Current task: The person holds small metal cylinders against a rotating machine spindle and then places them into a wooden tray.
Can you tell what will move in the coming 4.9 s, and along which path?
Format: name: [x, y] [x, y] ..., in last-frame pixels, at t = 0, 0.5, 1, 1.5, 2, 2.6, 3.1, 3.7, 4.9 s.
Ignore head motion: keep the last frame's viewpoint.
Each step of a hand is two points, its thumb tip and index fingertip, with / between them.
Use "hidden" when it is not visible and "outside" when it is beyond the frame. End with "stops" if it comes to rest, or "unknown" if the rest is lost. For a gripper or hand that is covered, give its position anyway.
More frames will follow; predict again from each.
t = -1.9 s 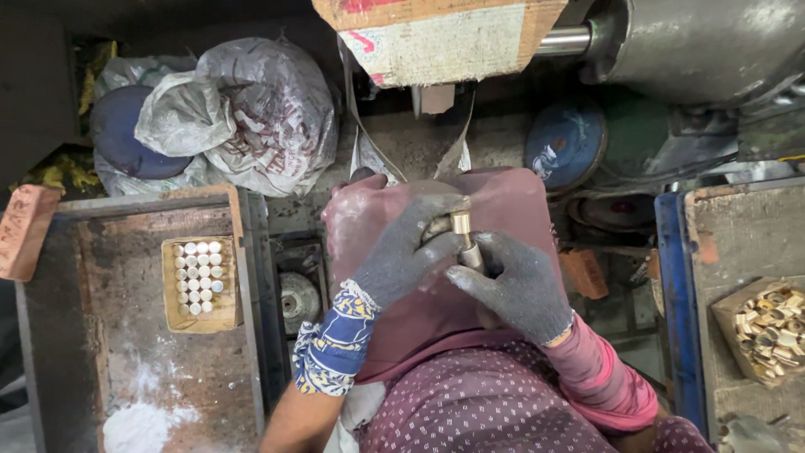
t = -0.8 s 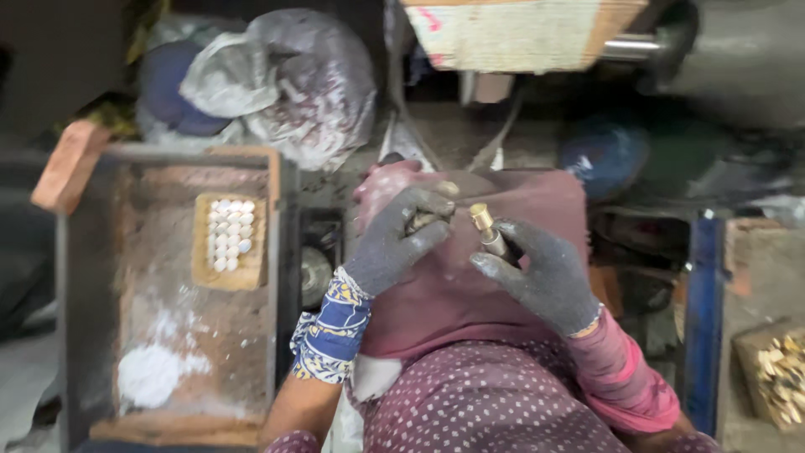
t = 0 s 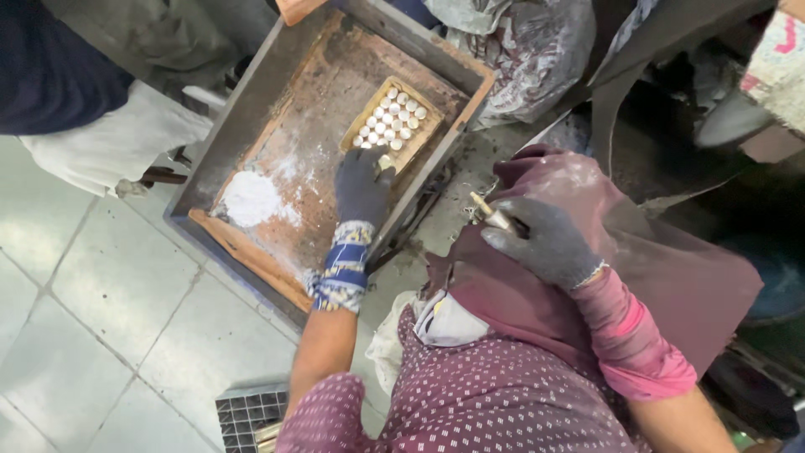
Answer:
wooden-handled holder tool: [499, 221] [500, 222] [501, 224] [701, 286] [774, 342] outside outside outside [744, 301]
dirty wadded rag: hidden hidden hidden hidden [552, 167] [643, 245] hidden hidden [600, 237]
left hand: [392, 170]/[386, 149] [391, 164]/[386, 147] [389, 160]/[384, 152] [371, 155]/[359, 140] [566, 174]/[574, 162] [645, 264]/[659, 245] [641, 254]/[655, 238] [641, 241]/[656, 226] [613, 244]/[624, 229]
right hand: [490, 235]/[493, 221] [490, 236]/[492, 214] [492, 237]/[495, 219] [674, 296]/[691, 281] [743, 349]/[757, 344] outside outside outside [722, 328]/[735, 288]

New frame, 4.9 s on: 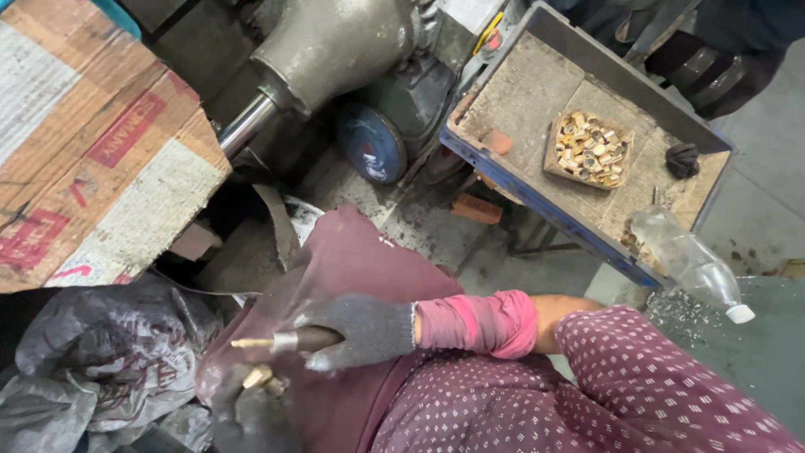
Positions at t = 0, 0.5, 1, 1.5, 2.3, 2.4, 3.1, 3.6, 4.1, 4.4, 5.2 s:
wooden-handled holder tool: [296, 340] [309, 366] [332, 349] [330, 331] [295, 348] [293, 326] [243, 245] stops
small brass cylinder: [257, 376] [261, 392] [301, 362] [301, 338] [276, 368] [274, 347] [228, 262] stops
dirty wadded rag: [272, 389] [275, 390] [279, 391] [242, 408] [259, 376] [256, 357] [240, 277] stops
left hand: [280, 377]/[269, 360] [279, 393]/[268, 372] [299, 386]/[282, 359] [259, 405]/[223, 389] [256, 381]/[246, 361] [252, 370]/[249, 349] [212, 271]/[217, 274] [205, 279]/[210, 278] stops
right hand: [312, 371]/[290, 336] [327, 385]/[312, 358] [340, 372]/[323, 350] [339, 357]/[320, 329] [302, 355]/[267, 351] [296, 338]/[284, 327] [244, 254]/[246, 240] [245, 250]/[251, 236] [247, 251]/[254, 237] [243, 254]/[247, 241] [240, 256]/[249, 242]

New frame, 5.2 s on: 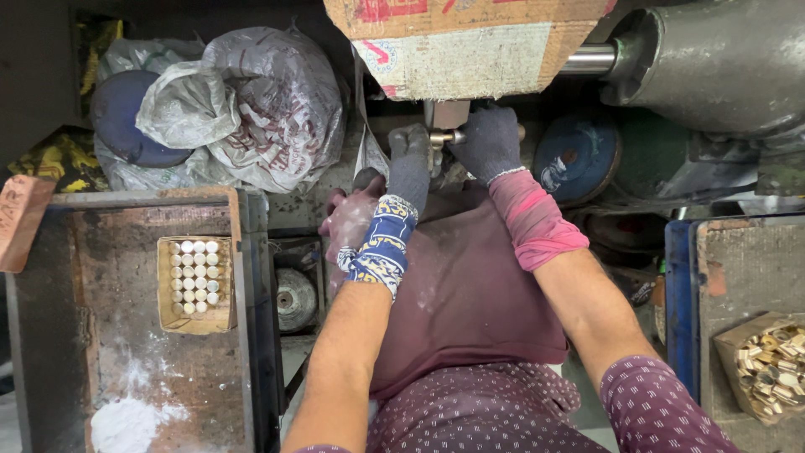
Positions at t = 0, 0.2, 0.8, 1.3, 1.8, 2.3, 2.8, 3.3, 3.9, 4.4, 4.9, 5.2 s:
wooden-handled holder tool: [459, 136] [459, 137] [460, 136] [461, 137] [455, 134] [464, 132] [467, 137] [459, 136] [467, 141] [489, 284] [471, 272] [450, 279]
small brass cylinder: [436, 138] [436, 138] [437, 139] [439, 138] [435, 136] [443, 134] [446, 141] [440, 137] [445, 139] [464, 265] [441, 244] [417, 251]
small orange polishing compound piece: [716, 281] [716, 281] [716, 281] [716, 281] [716, 281] [716, 281] [716, 281] [716, 281] [716, 281] [716, 281] [716, 281] [700, 277]
dirty wadded rag: [434, 157] [434, 158] [435, 159] [437, 160] [440, 157] [443, 155] [444, 161] [443, 161] [441, 161] [446, 255] [434, 238] [412, 245]
left hand: [421, 130]/[422, 130] [421, 131]/[423, 131] [422, 131]/[424, 131] [424, 132]/[424, 132] [429, 155]/[425, 134] [427, 124]/[429, 128] [423, 130]/[428, 137] [433, 150]/[433, 143] [427, 131]/[430, 137] [435, 261]/[452, 242] [423, 243]/[449, 223] [416, 239]/[424, 229]
right hand: [450, 142]/[467, 139] [450, 143]/[470, 140] [453, 141]/[468, 139] [452, 142]/[468, 137] [447, 141]/[471, 131] [452, 135]/[475, 136] [456, 143]/[483, 141] [451, 150]/[479, 139] [455, 154]/[472, 145] [476, 301]/[481, 270] [722, 264]/[737, 260] [701, 273]/[709, 274]

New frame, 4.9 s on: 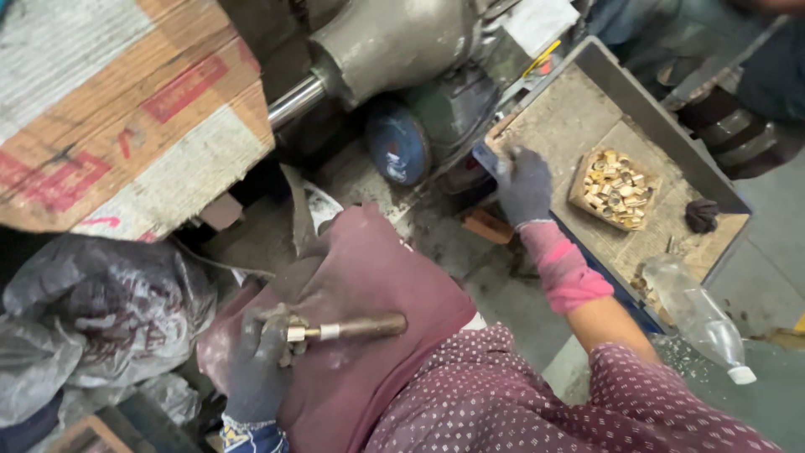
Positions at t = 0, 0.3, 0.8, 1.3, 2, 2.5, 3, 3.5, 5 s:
wooden-handled holder tool: [340, 330] [331, 349] [327, 345] [354, 340] [336, 357] [320, 378] [341, 356] [348, 348] [270, 233]
small brass cylinder: [296, 333] [284, 354] [282, 350] [311, 344] [296, 358] [280, 377] [304, 355] [309, 346] [256, 247]
small orange polishing compound piece: [506, 164] [517, 170] [510, 170] [499, 142] [244, 257] [247, 255] [295, 228] [527, 140] [511, 163]
dirty wadded rag: [286, 335] [275, 354] [272, 350] [294, 348] [279, 361] [263, 379] [281, 352] [290, 345] [265, 263]
left hand: [283, 344]/[285, 314] [276, 346]/[274, 334] [277, 349]/[272, 334] [301, 356]/[297, 329] [283, 366]/[284, 348] [261, 377]/[261, 365] [287, 359]/[291, 343] [290, 359]/[296, 337] [236, 254]/[240, 255]
right hand: [499, 163]/[507, 151] [512, 168]/[521, 162] [503, 169]/[524, 163] [492, 158]/[490, 143] [236, 274]/[260, 254] [237, 269]/[256, 247] [289, 240]/[287, 217] [514, 140]/[523, 130] [272, 246]/[273, 228]

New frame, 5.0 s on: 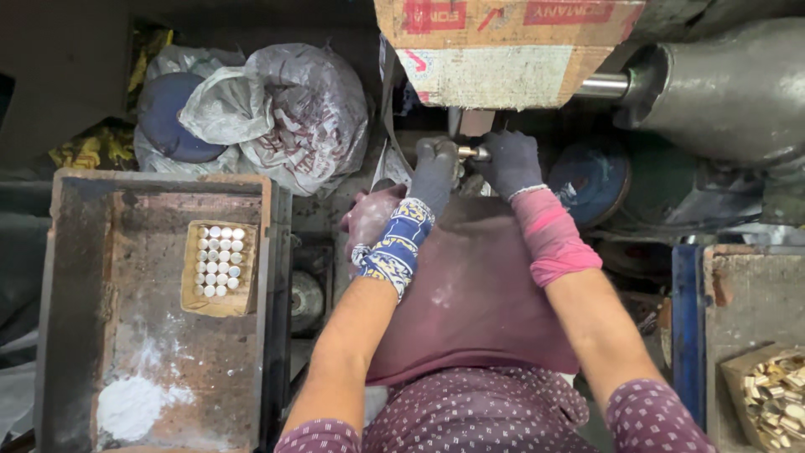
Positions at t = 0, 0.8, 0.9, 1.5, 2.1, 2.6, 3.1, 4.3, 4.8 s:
left hand: [448, 143]/[448, 147] [446, 137]/[449, 146] [442, 137]/[449, 149] [434, 134]/[449, 153] [445, 136]/[449, 150] [450, 143]/[449, 147] stops

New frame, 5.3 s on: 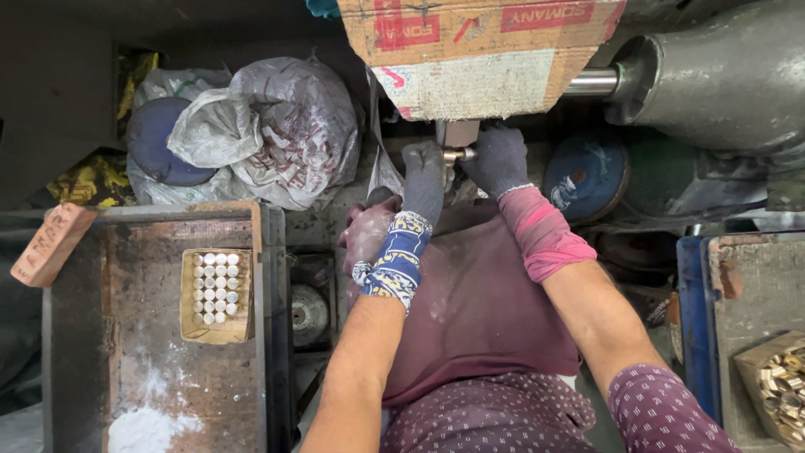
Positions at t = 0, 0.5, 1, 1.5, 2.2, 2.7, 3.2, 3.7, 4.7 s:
wooden-handled holder tool: [468, 154] [468, 153] [474, 162] [484, 267] [471, 305] [472, 303] [487, 279] [486, 230] [469, 156]
small brass cylinder: [449, 156] [449, 154] [450, 160] [469, 235] [464, 265] [468, 259] [465, 250] [455, 223] [448, 157]
dirty wadded rag: [448, 176] [447, 175] [446, 179] [442, 231] [441, 266] [445, 261] [433, 250] [437, 220] [445, 176]
left hand: [437, 147]/[435, 148] [438, 149]/[435, 148] [438, 152]/[438, 160] [456, 247]/[458, 209] [455, 284]/[472, 249] [458, 279]/[471, 252] [441, 264]/[458, 240] [433, 219]/[445, 204] [431, 151]/[436, 162]
right hand: [462, 159]/[471, 150] [462, 161]/[473, 151] [463, 170]/[476, 164] [478, 279]/[467, 273] [454, 323]/[457, 299] [456, 320]/[457, 300] [472, 294]/[475, 267] [476, 241]/[482, 226] [462, 166]/[476, 161]

